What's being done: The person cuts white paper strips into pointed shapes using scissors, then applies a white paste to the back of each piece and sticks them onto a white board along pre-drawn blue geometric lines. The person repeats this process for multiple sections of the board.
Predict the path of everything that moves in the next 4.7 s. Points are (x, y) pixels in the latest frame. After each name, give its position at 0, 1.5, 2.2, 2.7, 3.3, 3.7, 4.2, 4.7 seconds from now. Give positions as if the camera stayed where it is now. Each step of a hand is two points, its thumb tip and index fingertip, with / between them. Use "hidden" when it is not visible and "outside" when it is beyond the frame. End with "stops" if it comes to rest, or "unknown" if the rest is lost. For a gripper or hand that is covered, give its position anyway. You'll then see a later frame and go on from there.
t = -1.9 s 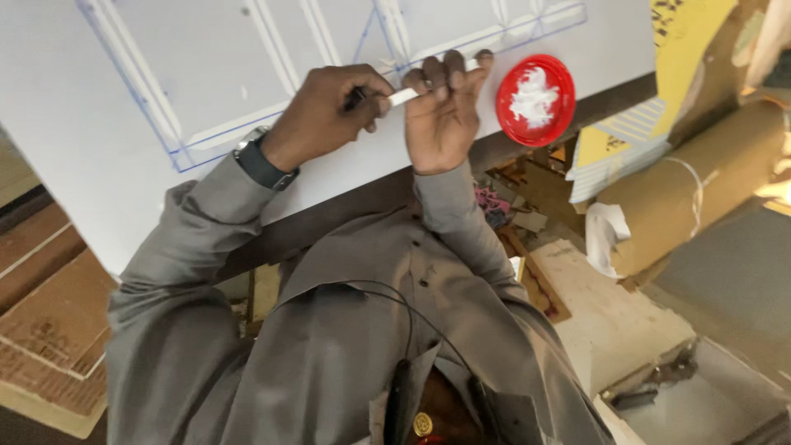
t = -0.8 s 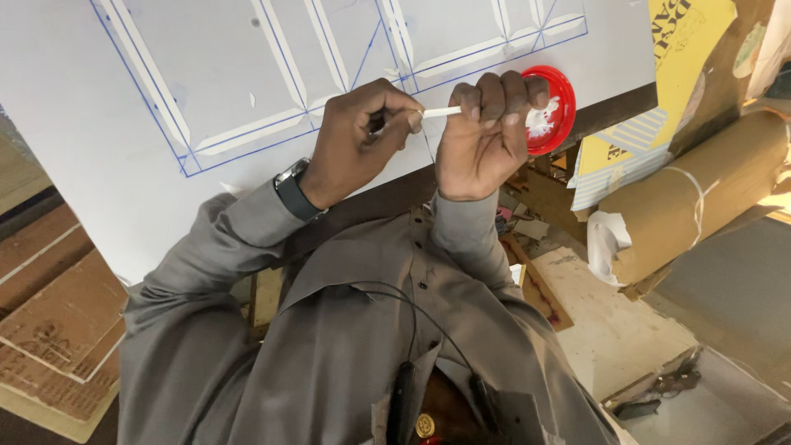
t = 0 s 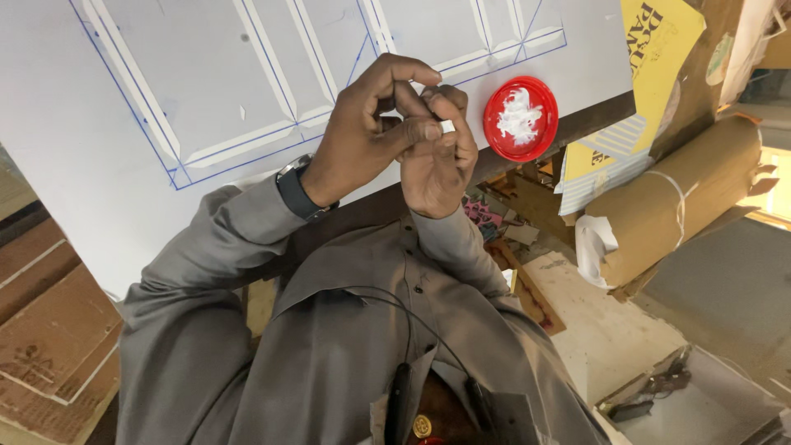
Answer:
bunch of white paper strips: (445, 126) (412, 122) (433, 135) (452, 126) (445, 131) (448, 124) (441, 126) (453, 132)
left hand: (437, 126)/(431, 77) (393, 122)/(388, 113) (395, 146)/(395, 141) (431, 133)/(436, 104) (440, 134)/(425, 104) (417, 137)/(413, 116) (409, 131)/(407, 119) (417, 133)/(415, 126)
right hand: (452, 139)/(439, 99) (484, 152)/(477, 155) (493, 128)/(508, 124) (483, 132)/(477, 107) (448, 146)/(438, 122) (505, 139)/(526, 128) (491, 139)/(515, 129) (514, 149)/(545, 144)

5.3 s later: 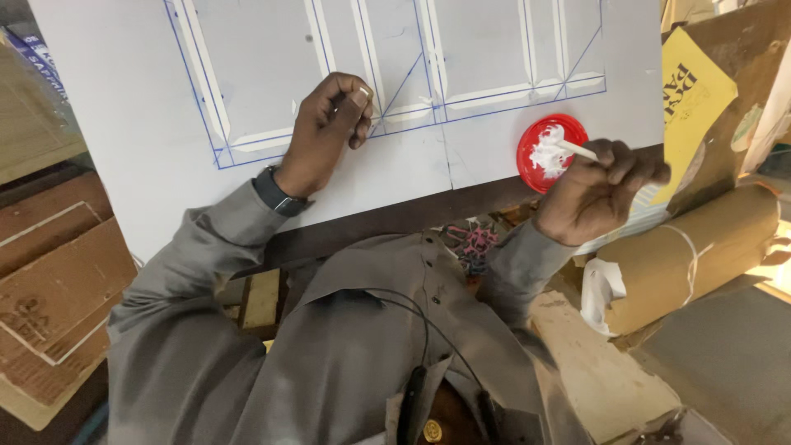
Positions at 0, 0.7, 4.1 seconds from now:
bunch of white paper strips: (581, 151) (423, 139) (398, 1)
left hand: (361, 94)/(368, 97) (366, 119)/(361, 110) outside
right hand: (641, 166)/(653, 163) (423, 138)/(409, 124) outside

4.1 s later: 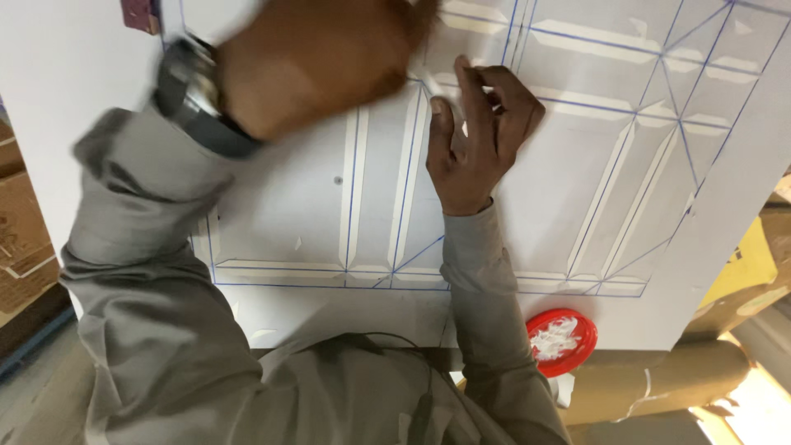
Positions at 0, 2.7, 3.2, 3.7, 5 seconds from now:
bunch of white paper strips: (467, 127) (495, 121) (508, 130) (483, 129) (467, 292)
right hand: (441, 96)/(455, 74) (467, 83)/(475, 77) (475, 119)/(478, 111) (510, 139)/(512, 95) (471, 387)/(469, 376)

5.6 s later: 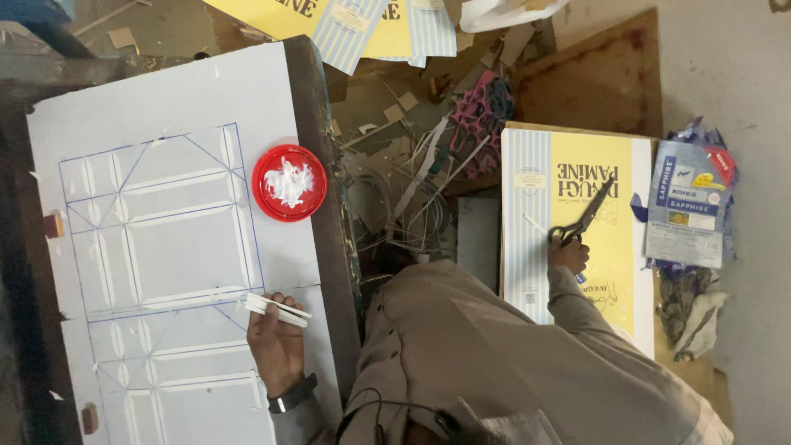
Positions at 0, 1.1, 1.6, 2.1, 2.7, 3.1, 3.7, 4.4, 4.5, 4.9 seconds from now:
bunch of white paper strips: (277, 310) (254, 295) (256, 305) (222, 291) (231, 268) (281, 214) (345, 183) (324, 202) (328, 199) (338, 188)
large black scissors: (581, 222) (356, 243) (281, 302) (278, 311) (288, 298) (339, 242) (393, 210) (361, 212) (365, 209) (380, 203)
left hand: (273, 305)/(269, 297) (253, 290)/(253, 279) (256, 299)/(253, 289) (224, 286)/(219, 278) (237, 260)/(231, 256) (286, 208)/(284, 199) (356, 178)/(357, 174) (344, 196)/(338, 194) (347, 194)/(342, 192) (353, 185)/(348, 181)
right hand: (550, 219)/(582, 222) (402, 269)/(401, 247) (355, 315)/(355, 283) (354, 322)/(354, 286) (356, 318)/(360, 281) (389, 281)/(398, 256) (417, 258)/(419, 241) (397, 262)/(407, 244) (398, 259)/(410, 244) (404, 237)/(417, 240)

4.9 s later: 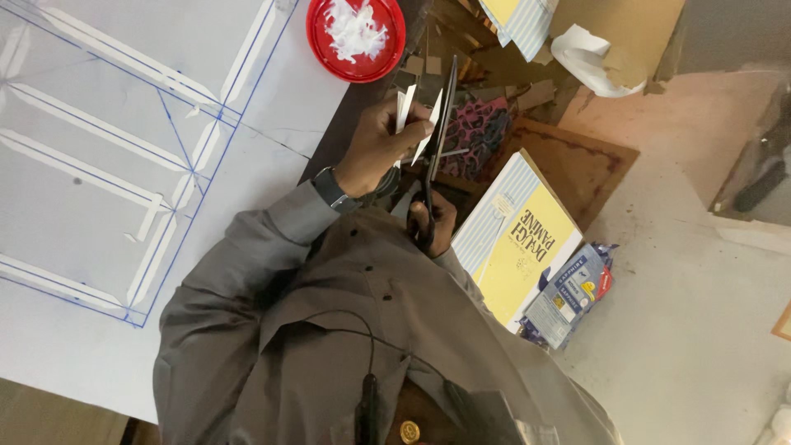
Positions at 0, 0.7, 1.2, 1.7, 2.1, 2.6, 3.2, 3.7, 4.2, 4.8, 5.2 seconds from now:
bunch of white paper strips: (408, 119) (223, 135) (275, 133) (319, 143) (326, 150) (360, 144) (419, 104) (411, 101) (402, 108) (229, 130) (251, 140)
large black scissors: (434, 161) (407, 155) (375, 165) (367, 160) (364, 165) (393, 163) (434, 169) (428, 164) (424, 163) (432, 158) (419, 159)
left hand: (426, 127)/(422, 121) (229, 128)/(235, 100) (278, 119)/(288, 98) (334, 133)/(332, 124) (346, 140)/(338, 132) (380, 138)/(373, 128) (435, 92)/(437, 81) (429, 91)/(427, 84) (420, 90)/(419, 83) (239, 113)/(235, 91) (251, 125)/(255, 100)
right hand: (417, 204)/(415, 212) (399, 205)/(400, 214) (379, 227)/(387, 215) (379, 231)/(379, 212) (380, 234)/(380, 214) (388, 225)/(393, 218) (424, 230)/(411, 209) (417, 223)/(408, 206) (408, 206)/(410, 212) (423, 194)/(418, 208) (412, 202)/(409, 211)

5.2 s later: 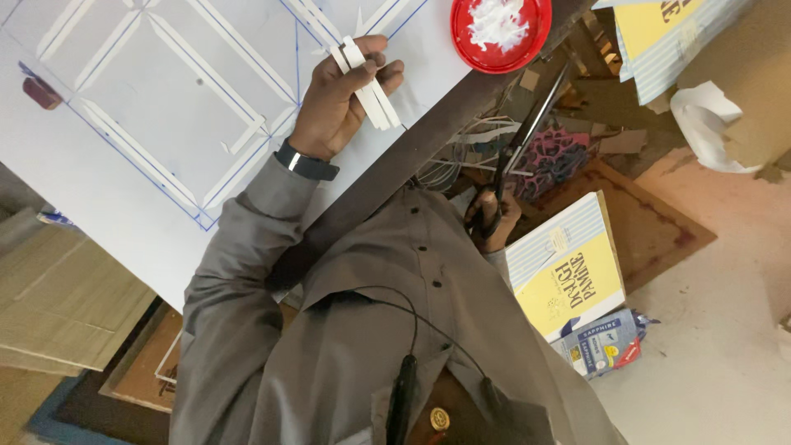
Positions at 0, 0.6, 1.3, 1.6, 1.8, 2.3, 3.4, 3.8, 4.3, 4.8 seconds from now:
bunch of white paper strips: (365, 83) (484, 73) (492, 68) (493, 72) (498, 81) (507, 115) (480, 105) (339, 56) (380, 83) (459, 120)
large black scissors: (510, 155) (499, 152) (497, 151) (500, 151) (504, 156) (511, 161) (512, 160) (523, 165) (503, 158) (481, 146)
left hand: (371, 68)/(382, 44) (512, 59)/(502, 58) (520, 54)/(511, 54) (521, 60)/(512, 61) (529, 63)/(521, 64) (537, 114)/(532, 107) (510, 101)/(506, 96) (364, 38)/(361, 31) (392, 66)/(401, 46) (483, 109)/(477, 102)
right hand: (489, 195)/(480, 203) (481, 220)/(468, 195) (479, 214)/(468, 196) (479, 212)/(471, 196) (475, 205)/(477, 206) (487, 216)/(480, 201) (486, 200)/(481, 210) (514, 188)/(494, 200) (483, 200)/(473, 204) (469, 217)/(464, 198)

